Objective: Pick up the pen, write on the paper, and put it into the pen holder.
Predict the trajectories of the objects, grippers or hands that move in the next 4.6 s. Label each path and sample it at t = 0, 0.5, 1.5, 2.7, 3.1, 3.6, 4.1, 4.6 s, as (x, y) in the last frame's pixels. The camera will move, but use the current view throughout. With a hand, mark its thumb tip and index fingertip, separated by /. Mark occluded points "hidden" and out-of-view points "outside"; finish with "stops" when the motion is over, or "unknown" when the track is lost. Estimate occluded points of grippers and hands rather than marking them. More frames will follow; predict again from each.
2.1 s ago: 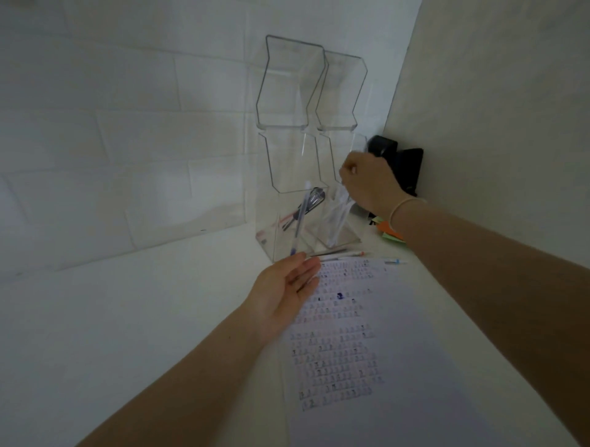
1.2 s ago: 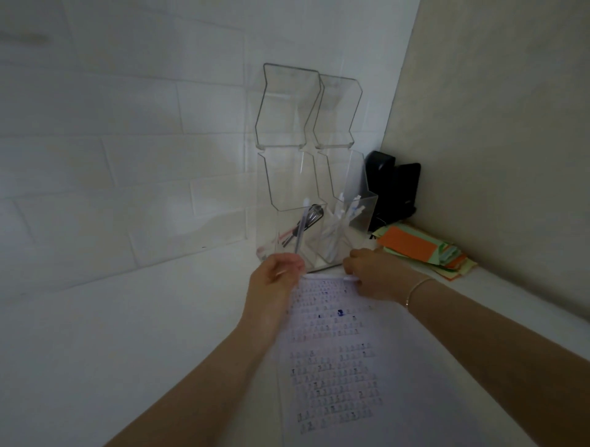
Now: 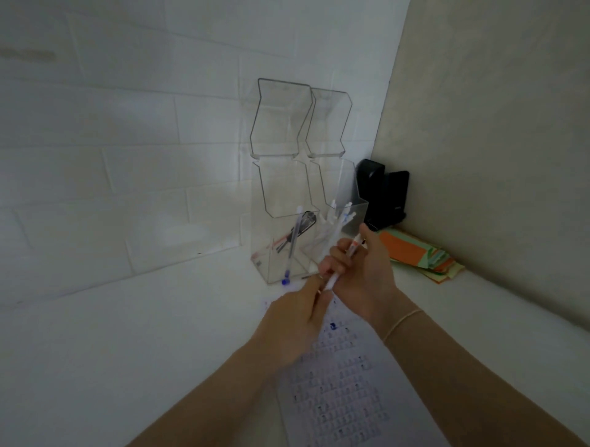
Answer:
white pen with red band: (343, 262) (391, 294) (431, 376) (442, 364) (409, 296) (385, 299) (372, 210) (341, 205)
left hand: (332, 288)/(335, 287) (345, 308)/(347, 308) (351, 355)/(347, 306) (362, 350)/(357, 317) (388, 339)/(385, 335) (369, 333)/(371, 343) (329, 308)/(319, 281) (324, 315)/(313, 286)
right hand: (359, 224)/(348, 249) (365, 263)/(363, 301) (389, 369)/(407, 397) (390, 351)/(407, 381) (360, 285)/(374, 307) (400, 250)/(393, 292) (381, 182)/(394, 177) (354, 176)/(347, 165)

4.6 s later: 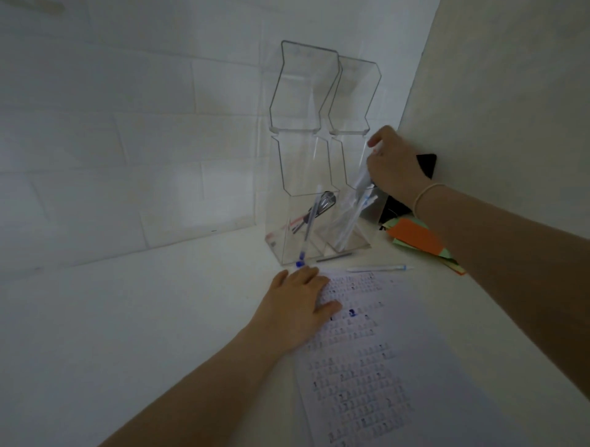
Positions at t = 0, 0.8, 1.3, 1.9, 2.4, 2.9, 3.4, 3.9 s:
white pen with red band: (363, 186) (355, 216) (355, 216) hidden hidden hidden hidden hidden
white pen with blue band: (378, 268) (373, 270) (360, 263) (371, 240) (442, 266) (466, 371) (466, 367) (464, 366)
left hand: (339, 299)/(329, 269) (339, 299)/(329, 270) (343, 292)/(325, 249) (343, 271)/(343, 286) (384, 306)/(369, 282) (375, 349)/(372, 300) stops
right hand: (380, 155)/(372, 143) (393, 267)/(377, 253) (351, 260)/(342, 259) (395, 191)/(379, 234) (394, 240)/(392, 276) (400, 353)/(417, 387) (413, 360)/(425, 382) (415, 358)/(431, 381)

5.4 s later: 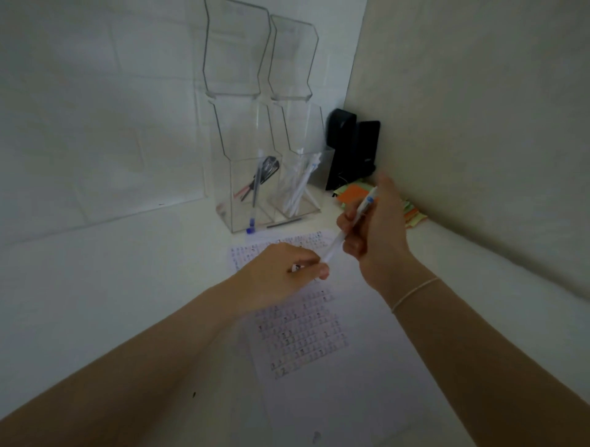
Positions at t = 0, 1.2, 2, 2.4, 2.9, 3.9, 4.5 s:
white pen with blue band: (348, 228) (304, 180) stops
clear ballpoint pen with blue end: hidden hidden (279, 231) (287, 227) (290, 210) (323, 227) (402, 279)
left hand: (327, 264)/(325, 277) (275, 253)/(268, 230) (274, 251)/(266, 221) (263, 226)/(262, 211) (294, 219)/(271, 179) (297, 245)/(288, 252) (315, 275)/(299, 252)
right hand: (374, 173)/(354, 212) (296, 139)/(298, 129) (291, 221)/(283, 212) (288, 227)/(285, 227) (293, 219)/(300, 219) (293, 226)/(295, 239) (338, 277)/(355, 296)

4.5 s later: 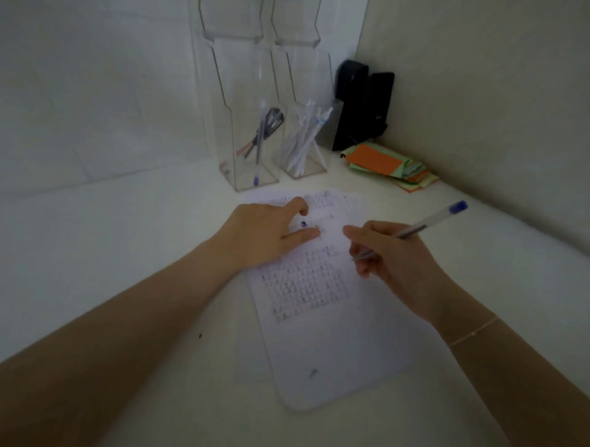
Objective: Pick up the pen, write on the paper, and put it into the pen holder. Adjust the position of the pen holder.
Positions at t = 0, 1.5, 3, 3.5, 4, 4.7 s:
clear ballpoint pen with blue end: (409, 231) (394, 243) (344, 219) (341, 214) (335, 210) (239, 138)
left hand: (319, 229)/(303, 208) (321, 249)/(310, 219) (302, 218)/(315, 211) (308, 200)/(307, 218) (311, 188)/(310, 200) (258, 94)/(248, 96)
right hand: (343, 231)/(359, 249) (353, 256)/(364, 275) (331, 191)/(335, 206) (335, 189)/(323, 210) (334, 181)/(338, 202) (282, 189)/(277, 190)

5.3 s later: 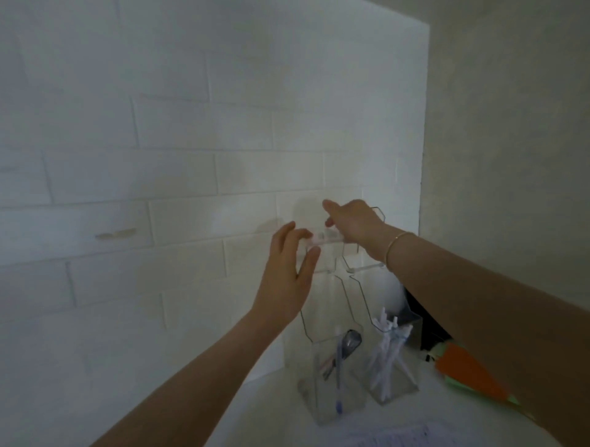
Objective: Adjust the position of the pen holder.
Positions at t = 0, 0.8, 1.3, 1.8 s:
clear lidded holder with scissors: (323, 327) (323, 341) stops
clear lidded holder with white pens: (378, 313) (378, 313) (377, 312) (381, 328)
left hand: (315, 247)/(315, 234) (354, 261)/(314, 277) (365, 201)/(361, 214) (405, 290)/(386, 254)
right hand: (323, 202)/(329, 221) (380, 270)/(376, 266) (388, 206)/(384, 229) (399, 261)/(394, 261)

